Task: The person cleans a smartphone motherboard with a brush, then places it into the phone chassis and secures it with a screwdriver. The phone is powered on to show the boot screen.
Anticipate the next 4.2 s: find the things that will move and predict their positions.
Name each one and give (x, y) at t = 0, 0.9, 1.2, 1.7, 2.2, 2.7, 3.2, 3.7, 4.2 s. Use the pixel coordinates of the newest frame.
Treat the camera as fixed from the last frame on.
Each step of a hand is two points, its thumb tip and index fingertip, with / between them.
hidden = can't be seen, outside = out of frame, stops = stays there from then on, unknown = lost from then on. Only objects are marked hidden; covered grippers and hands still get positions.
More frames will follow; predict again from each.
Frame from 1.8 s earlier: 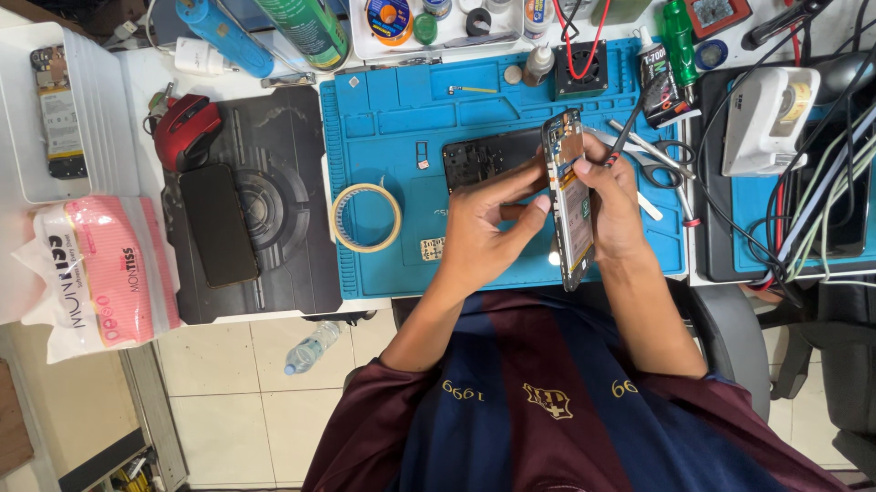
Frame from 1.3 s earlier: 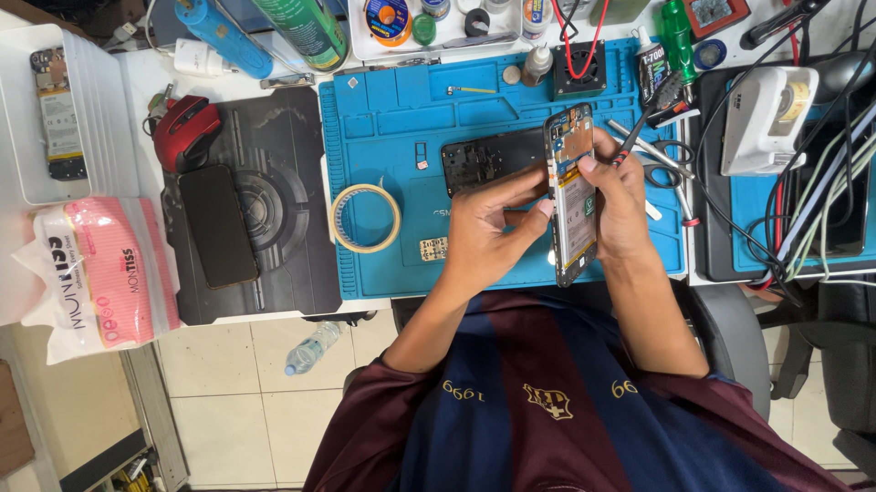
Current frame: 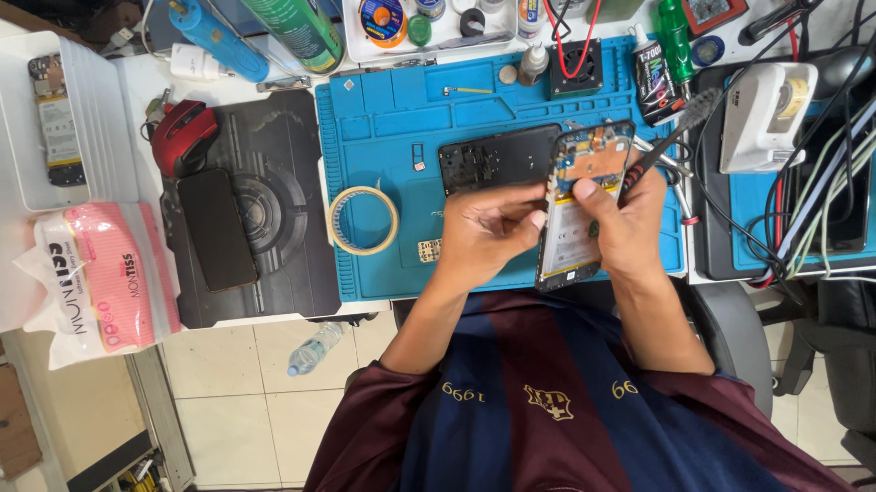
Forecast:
opened realme smartphone: (582, 205) (581, 210) (581, 210) (581, 209) (581, 209) (581, 210) (581, 209) (580, 207) (555, 184)
left hand: (540, 217)/(546, 183) (542, 223)/(545, 189) (542, 222)/(545, 188) (541, 221)/(544, 189) (540, 221)/(543, 189) (541, 221)/(544, 189) (541, 222)/(545, 190) (540, 215)/(546, 181) (530, 197)/(532, 179)
right hand: (579, 179)/(579, 165) (566, 182)/(579, 158) (565, 182)/(577, 165) (565, 180)/(579, 158) (565, 181)/(579, 159) (563, 181)/(577, 159) (563, 181)/(576, 162) (574, 170)/(577, 150) (578, 165)/(580, 136)

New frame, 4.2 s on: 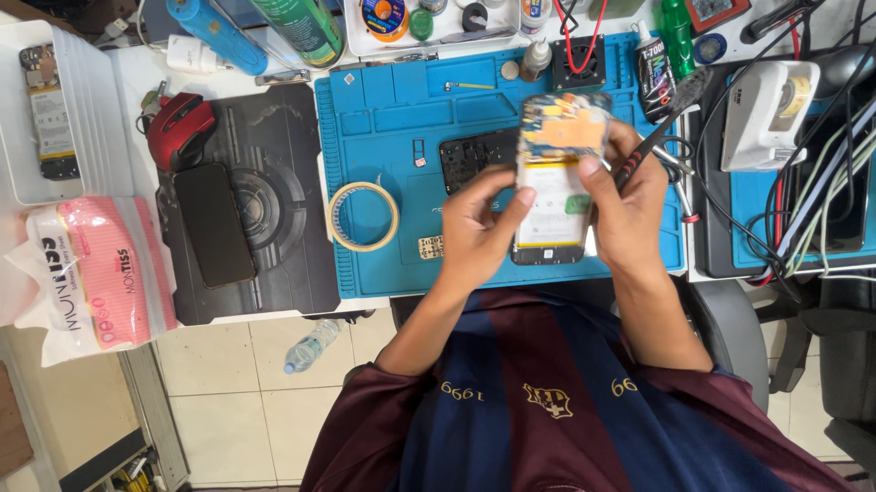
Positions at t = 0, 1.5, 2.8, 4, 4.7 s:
opened realme smartphone: (557, 179) (528, 192) (520, 187) (534, 190) (532, 176)
black and red toothbrush: (654, 134) (626, 199) (633, 194) (616, 171) (608, 134)
left hand: (531, 193)/(534, 174) (497, 215)/(508, 209) (518, 181)/(515, 158) (535, 171)/(537, 155) (530, 157)/(530, 141)
right hand: (580, 160)/(582, 131) (560, 211)/(556, 190) (540, 200)/(554, 194) (549, 172)/(554, 158) (549, 154)/(550, 140)

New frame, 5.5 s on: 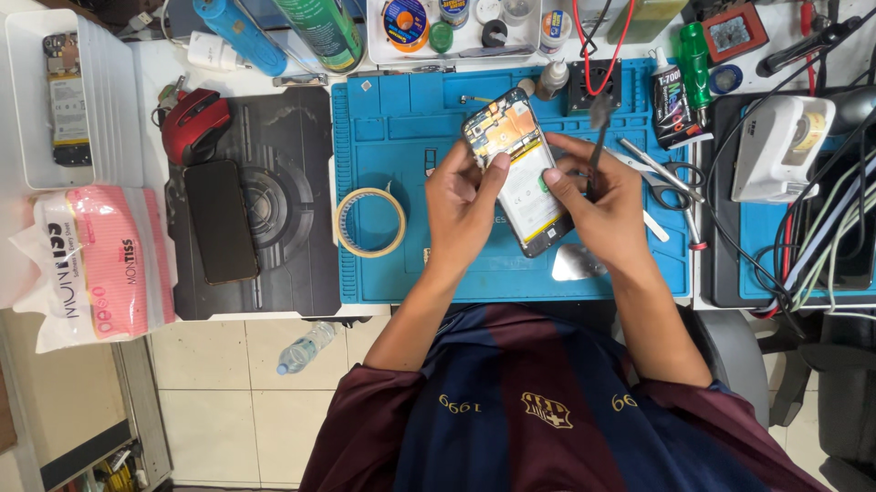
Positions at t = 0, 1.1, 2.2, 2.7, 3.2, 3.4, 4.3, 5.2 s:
opened realme smartphone: (519, 172) (470, 156) (505, 179) (496, 157) (505, 168) (508, 156) (498, 162) (534, 190)
black and red toothbrush: (597, 153) (630, 168) (696, 175) stops
left hand: (506, 158)/(505, 135) (475, 165)/(475, 141) (500, 181)/(507, 154) (465, 155)/(481, 124) (468, 161)/(491, 137) (472, 145)/(507, 130) (515, 166)/(506, 125) (550, 211)/(529, 128)
right hand: (543, 180)/(548, 139) (611, 188)/(620, 152) (607, 343)/(594, 348) (580, 205)/(580, 189) (558, 169)/(559, 157) (557, 175)/(557, 166) (568, 182)/(569, 174) (663, 280)/(643, 243)

